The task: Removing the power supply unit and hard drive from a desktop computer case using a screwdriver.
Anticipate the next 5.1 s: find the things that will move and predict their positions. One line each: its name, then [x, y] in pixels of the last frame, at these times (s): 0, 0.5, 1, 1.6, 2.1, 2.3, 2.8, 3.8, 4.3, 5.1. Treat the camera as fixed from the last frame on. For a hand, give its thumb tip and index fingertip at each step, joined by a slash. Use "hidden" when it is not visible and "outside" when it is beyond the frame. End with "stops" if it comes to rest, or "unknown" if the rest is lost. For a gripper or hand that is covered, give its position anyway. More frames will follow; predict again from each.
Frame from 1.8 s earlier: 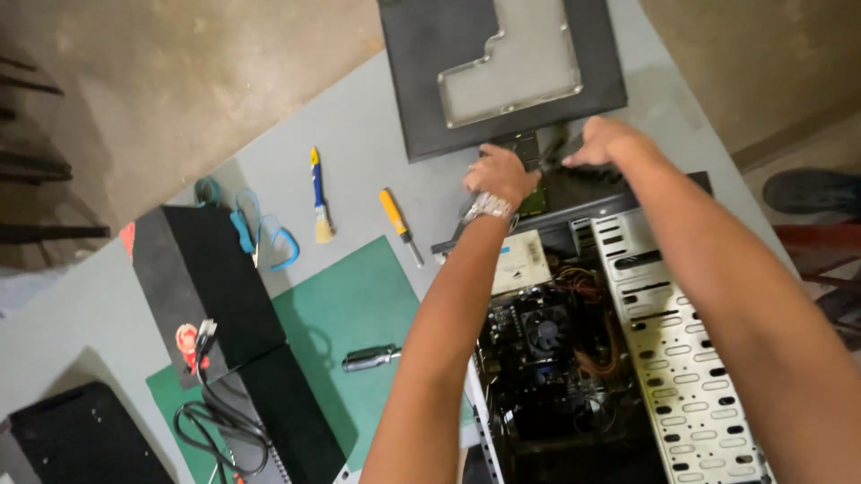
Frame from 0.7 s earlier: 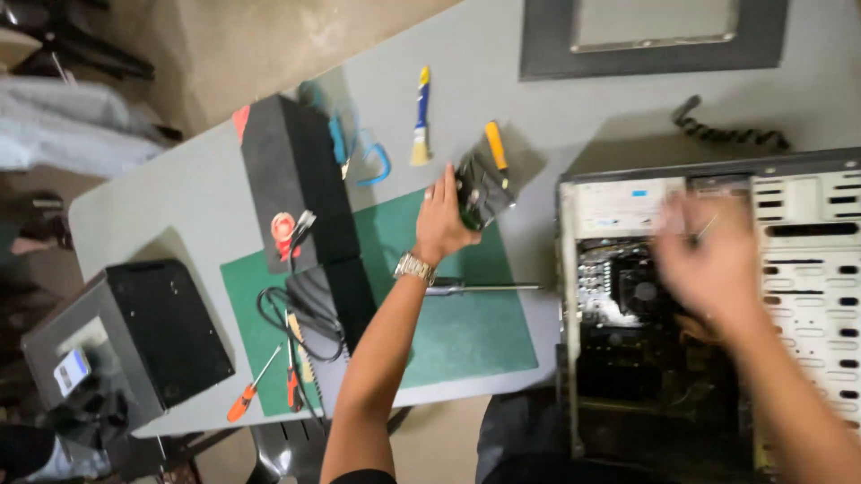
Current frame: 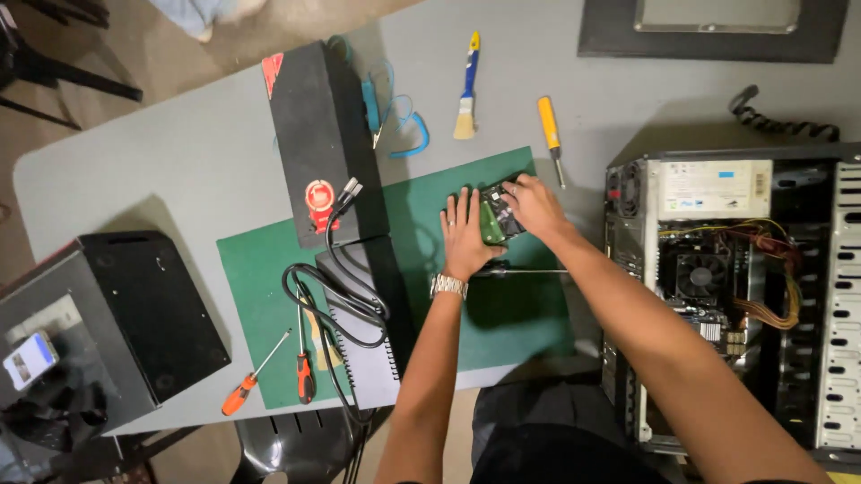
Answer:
hard drive with green circuit board: [502, 211] [494, 208] [493, 212] [489, 229] [527, 306] [551, 323] [590, 380] [543, 381] [466, 393] [473, 353]
left hand: [502, 255]/[473, 193] [474, 292]/[446, 264] [507, 254]/[475, 198] [496, 243]/[485, 216] [519, 305]/[534, 332] [557, 369]/[537, 304] [570, 442]/[549, 328] [524, 418]/[500, 395] [462, 413]/[452, 397] [468, 369]/[464, 347]
right hand: [506, 195]/[504, 187] [532, 192]/[533, 193] [504, 193]/[505, 191] [532, 246]/[542, 228] [559, 267]/[559, 276] [553, 312]/[571, 265] [574, 438]/[635, 318] [556, 404]/[570, 348] [532, 250]/[541, 250] [541, 249]/[540, 248]

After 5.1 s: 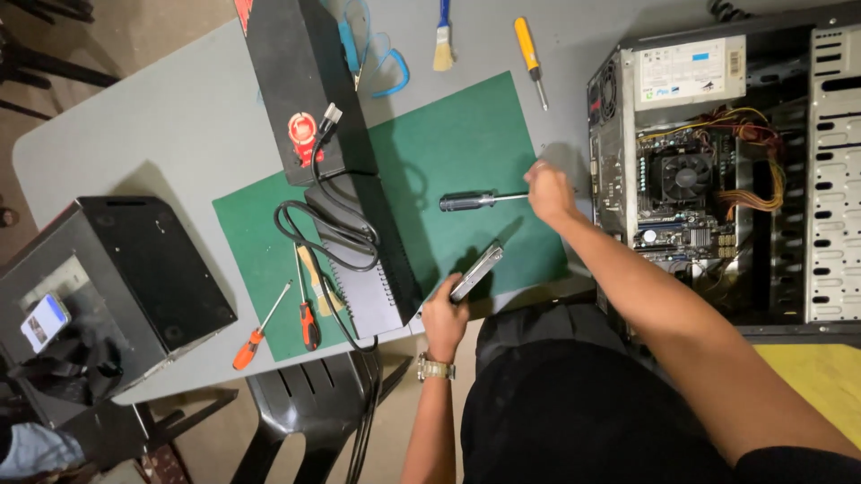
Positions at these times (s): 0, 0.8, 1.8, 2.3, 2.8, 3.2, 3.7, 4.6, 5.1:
hard drive with green circuit board: [468, 280] [484, 275] [484, 275] [484, 275] [484, 275] [483, 282] [483, 291] [765, 251] [744, 238]
long screwdriver with clear and black handle: [492, 199] [487, 180] [589, 267] [597, 270] [578, 263] [523, 218] [471, 182] [476, 191] [476, 191]
left hand: [465, 298]/[460, 277] [474, 247]/[450, 219] [580, 297]/[552, 293] [585, 298]/[552, 297] [563, 283]/[536, 283] [518, 248]/[493, 250] [458, 207]/[445, 199] [716, 266]/[720, 262] [706, 257]/[725, 240]
right hand: [531, 181]/[530, 181] [497, 194]/[498, 194] [730, 218]/[704, 213] [721, 224]/[707, 216] [687, 213]/[655, 208] [607, 199]/[581, 203] [494, 273]/[498, 276] outside outside

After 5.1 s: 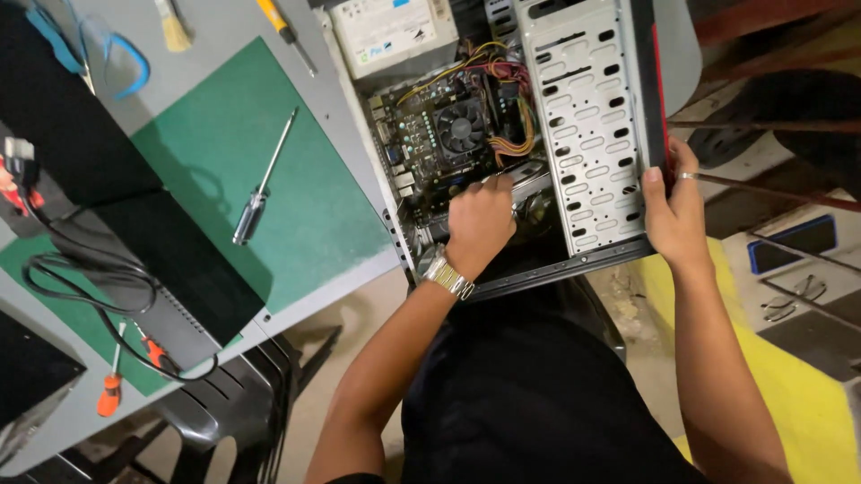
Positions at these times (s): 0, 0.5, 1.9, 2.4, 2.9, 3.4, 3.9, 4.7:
hard drive with green circuit board: [514, 186] [521, 186] [535, 179] [528, 185] [540, 182] [540, 179] [538, 183] [500, 198]
left hand: [494, 208]/[505, 188] [507, 190]/[519, 179] [526, 189]/[531, 174] [535, 207]/[542, 163] [548, 183]/[560, 171] [544, 182]/[569, 155] [540, 183]/[567, 156] [507, 213]/[490, 162]
right hand: [653, 170]/[668, 138] [628, 179]/[657, 135] [609, 174]/[652, 126] [614, 177]/[649, 128] [615, 175]/[648, 128] [617, 177]/[647, 131] [617, 176]/[643, 132] [647, 184]/[682, 138]

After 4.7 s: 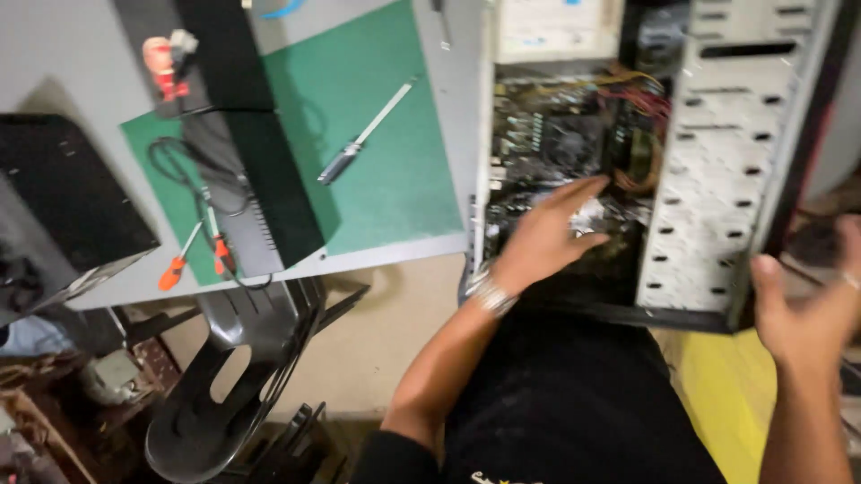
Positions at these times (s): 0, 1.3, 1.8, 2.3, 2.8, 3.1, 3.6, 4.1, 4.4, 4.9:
hard drive with green circuit board: [599, 218] [624, 223] [631, 215] [634, 218] hidden hidden hidden hidden hidden [631, 215]
long screwdriver with clear and black handle: [362, 137] [835, 428] [789, 308] [772, 291] [737, 254] [712, 259] [705, 252] [729, 243] [732, 229] [768, 238]
left hand: [596, 235]/[599, 180] [624, 236]/[652, 193] [635, 218]/[676, 212] [636, 219]/[683, 209] [675, 232]/[698, 203] [717, 230]/[705, 225] [711, 239]/[730, 216] [734, 243]/[743, 226] [640, 204]/[664, 199] [641, 218]/[669, 203]
right hand: [763, 256]/[822, 222] [858, 414]/[853, 367] [790, 292]/[758, 287] [760, 265]/[737, 268] [742, 238]/[740, 222] [724, 266]/[816, 220] [749, 276]/outside [795, 256]/outside [777, 247]/[857, 227] [825, 282]/outside

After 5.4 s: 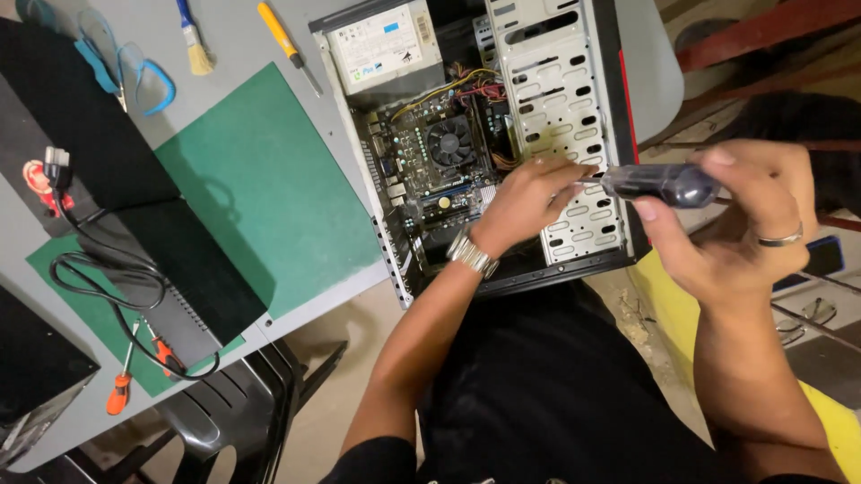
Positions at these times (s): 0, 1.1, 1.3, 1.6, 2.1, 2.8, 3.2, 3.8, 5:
long screwdriver with clear and black handle: [626, 181] [663, 171] [652, 177] [669, 225] [653, 178] [665, 180] [657, 202] [633, 206] [704, 332]
left hand: [572, 189]/[587, 167] [527, 191]/[536, 170] [526, 190]/[537, 171] [526, 192]/[536, 173] [524, 197]/[535, 178] [525, 200]/[538, 180] [513, 208]/[512, 164] [328, 154]/[306, 136] [547, 224]/[560, 219]
right hand: [644, 193]/[708, 160] [564, 187]/[565, 178] [570, 184]/[578, 179] [567, 178]/[590, 175] [585, 177]/[595, 183] [599, 170]/[626, 188] [565, 179]/[573, 180] [595, 191]/[589, 191] [601, 256]/[603, 251]

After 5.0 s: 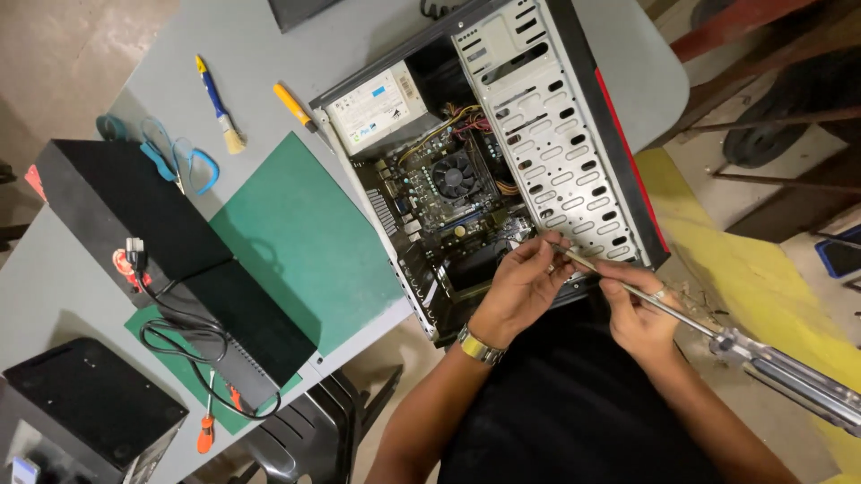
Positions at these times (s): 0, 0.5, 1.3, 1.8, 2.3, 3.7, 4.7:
long screwdriver with clear and black handle: [720, 339] [728, 338] [717, 257] [710, 222] [708, 198] [708, 198] [678, 228]
left hand: [546, 243]/[560, 236] [568, 243]/[569, 216] [526, 216]/[534, 192] [523, 213]/[529, 192] [625, 228]/[610, 177] [626, 176]/[628, 180] [601, 186]/[604, 168]
right hand: [602, 270]/[604, 264] [612, 263]/[620, 260] [627, 196]/[630, 191] [618, 184]/[632, 185] [621, 166]/[651, 192] [716, 167]/[730, 155] [600, 178]/[619, 194]

